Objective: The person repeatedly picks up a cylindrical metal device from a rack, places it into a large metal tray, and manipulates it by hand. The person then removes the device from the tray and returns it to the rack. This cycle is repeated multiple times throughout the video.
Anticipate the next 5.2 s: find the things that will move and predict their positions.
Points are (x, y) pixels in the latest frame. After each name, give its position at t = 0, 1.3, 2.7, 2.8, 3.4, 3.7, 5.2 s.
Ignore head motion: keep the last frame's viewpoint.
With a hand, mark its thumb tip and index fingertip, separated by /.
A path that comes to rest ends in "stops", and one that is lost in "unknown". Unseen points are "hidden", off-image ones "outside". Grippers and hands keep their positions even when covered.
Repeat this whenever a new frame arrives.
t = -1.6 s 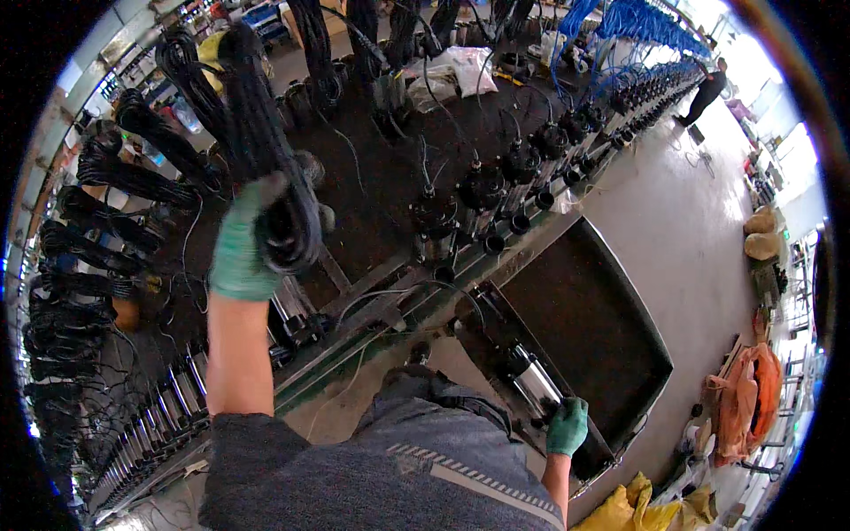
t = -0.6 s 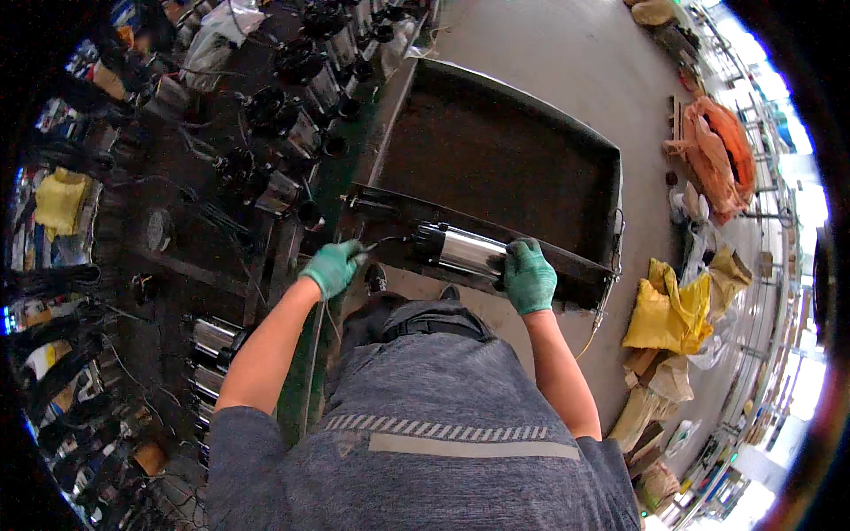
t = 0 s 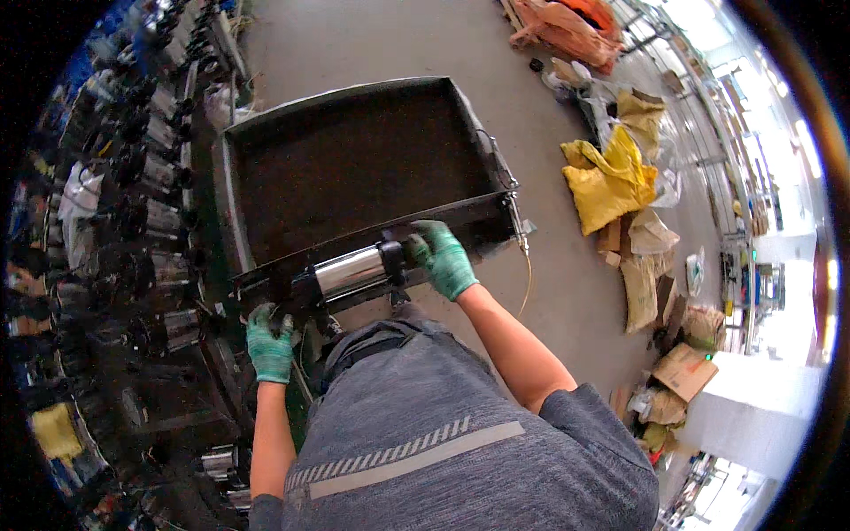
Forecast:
left hand: (289, 319)/(272, 306) (317, 299)/(284, 290) stops
right hand: (413, 241)/(417, 225) (428, 260)/(423, 253) (414, 243)/(418, 268) (413, 238)/(419, 264) (412, 240)/(405, 254) (407, 244)/(407, 252) (419, 266)/(414, 252)

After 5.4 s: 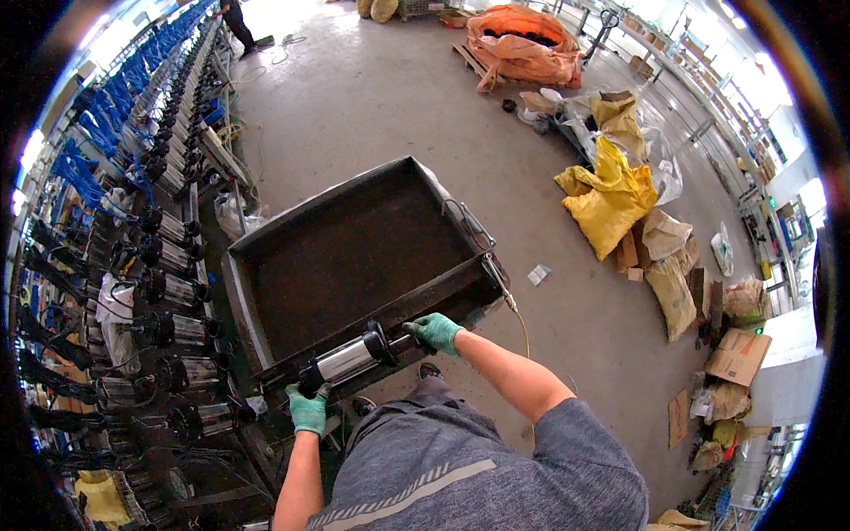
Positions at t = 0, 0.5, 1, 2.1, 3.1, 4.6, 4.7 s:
pneumatic ratchet wrench with yellow hose: (501, 284) (501, 284) (501, 284) (453, 352) (453, 356) (494, 285) (494, 285)
left hand: (328, 386)/(301, 381) (328, 388)/(302, 384) (329, 386)/(305, 380) (326, 389)/(301, 384) (329, 388)/(303, 386) (291, 390)/(278, 379) (283, 392)/(270, 379)
right hand: (404, 330)/(409, 334) (415, 346)/(393, 325) (422, 338)/(406, 314) (429, 319)/(426, 326) (427, 315)/(422, 323) (374, 329)/(374, 320) (374, 328)/(375, 320)

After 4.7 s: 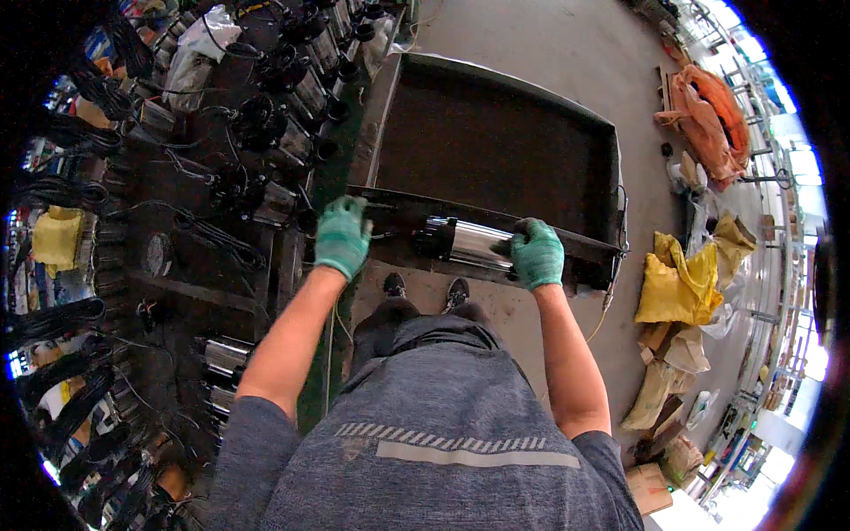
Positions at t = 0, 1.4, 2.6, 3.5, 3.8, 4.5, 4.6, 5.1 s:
left hand: (369, 222)/(364, 200) (381, 216)/(387, 226) (385, 224)/(395, 219) (381, 222)/(388, 214) (378, 229)/(384, 221) (378, 225)/(377, 210) (378, 228)/(375, 211) (377, 208)/(377, 223)

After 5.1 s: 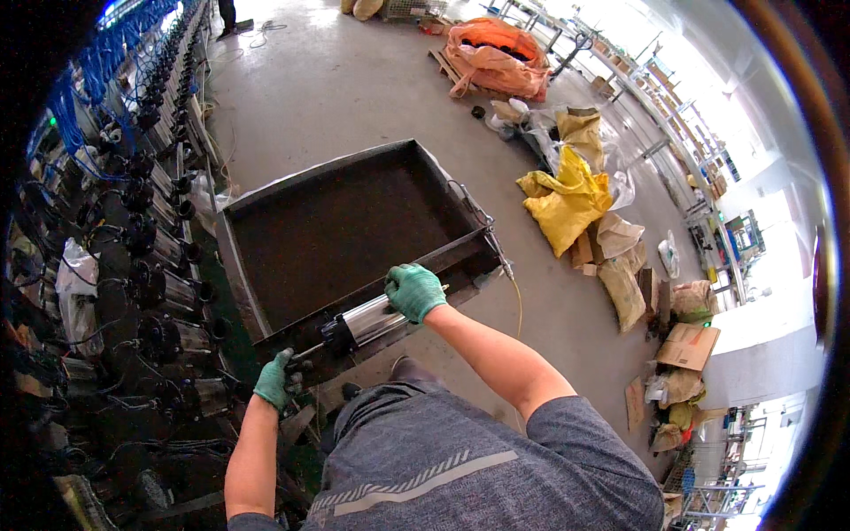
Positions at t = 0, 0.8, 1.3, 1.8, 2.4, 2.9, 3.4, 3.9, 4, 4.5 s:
pneumatic ratchet wrench with yellow hose: (499, 254) (499, 254) (499, 254) (499, 254) (499, 254) (496, 255) (445, 267) (360, 374) (310, 393) (285, 403)
left hand: (286, 347)/(295, 358) (301, 364)/(302, 357) (304, 371)/(304, 354) (301, 369)/(295, 353) (298, 367)/(288, 341) (293, 393)/(259, 377) (349, 348)/(326, 327) (296, 338)/(305, 340) (261, 360)/(272, 363) (266, 359)/(274, 369)
right hand: (389, 283)/(393, 282) (390, 286)/(392, 282) (390, 286)/(393, 283) (390, 286)/(393, 284) (386, 288)/(389, 283) (499, 267)/(506, 267) (440, 295)/(436, 289) (397, 352)/(384, 338) (399, 316)/(391, 303) (394, 289)/(391, 286)

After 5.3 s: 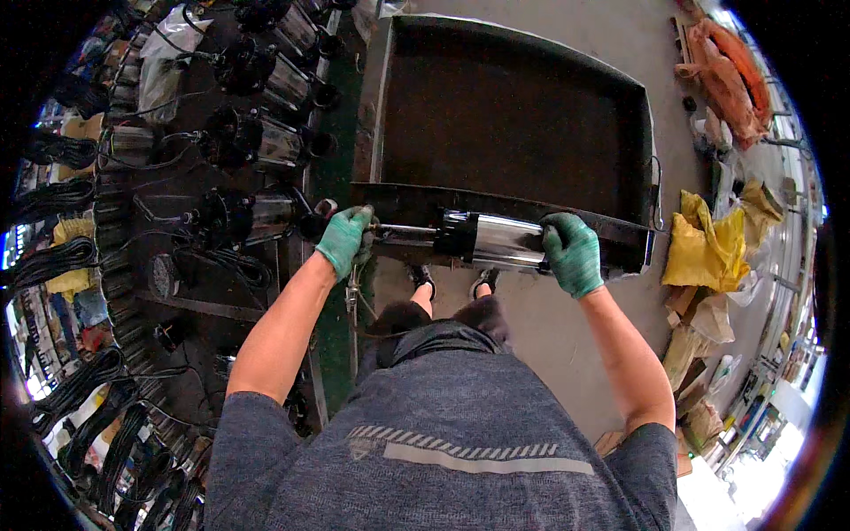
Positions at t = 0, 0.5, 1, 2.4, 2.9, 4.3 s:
steel cylindrical pump motor with black ends: (507, 242) (506, 242) (528, 245) (509, 242) (521, 241) (515, 145)
pneumatic ratchet wrench with yellow hose: (348, 262) (351, 260) (504, 232) (653, 256) stops
left hand: (369, 205)/(373, 220) (365, 208)/(369, 215) (473, 169)/(483, 161) (352, 257)/(335, 240) (351, 261)/(356, 261) (424, 158)/(412, 165)
right hand: (550, 230)/(547, 223) (543, 231)/(544, 223) (503, 281)/(512, 247) (556, 251)/(560, 231) (573, 236)/(572, 226) (545, 145)/(551, 130)

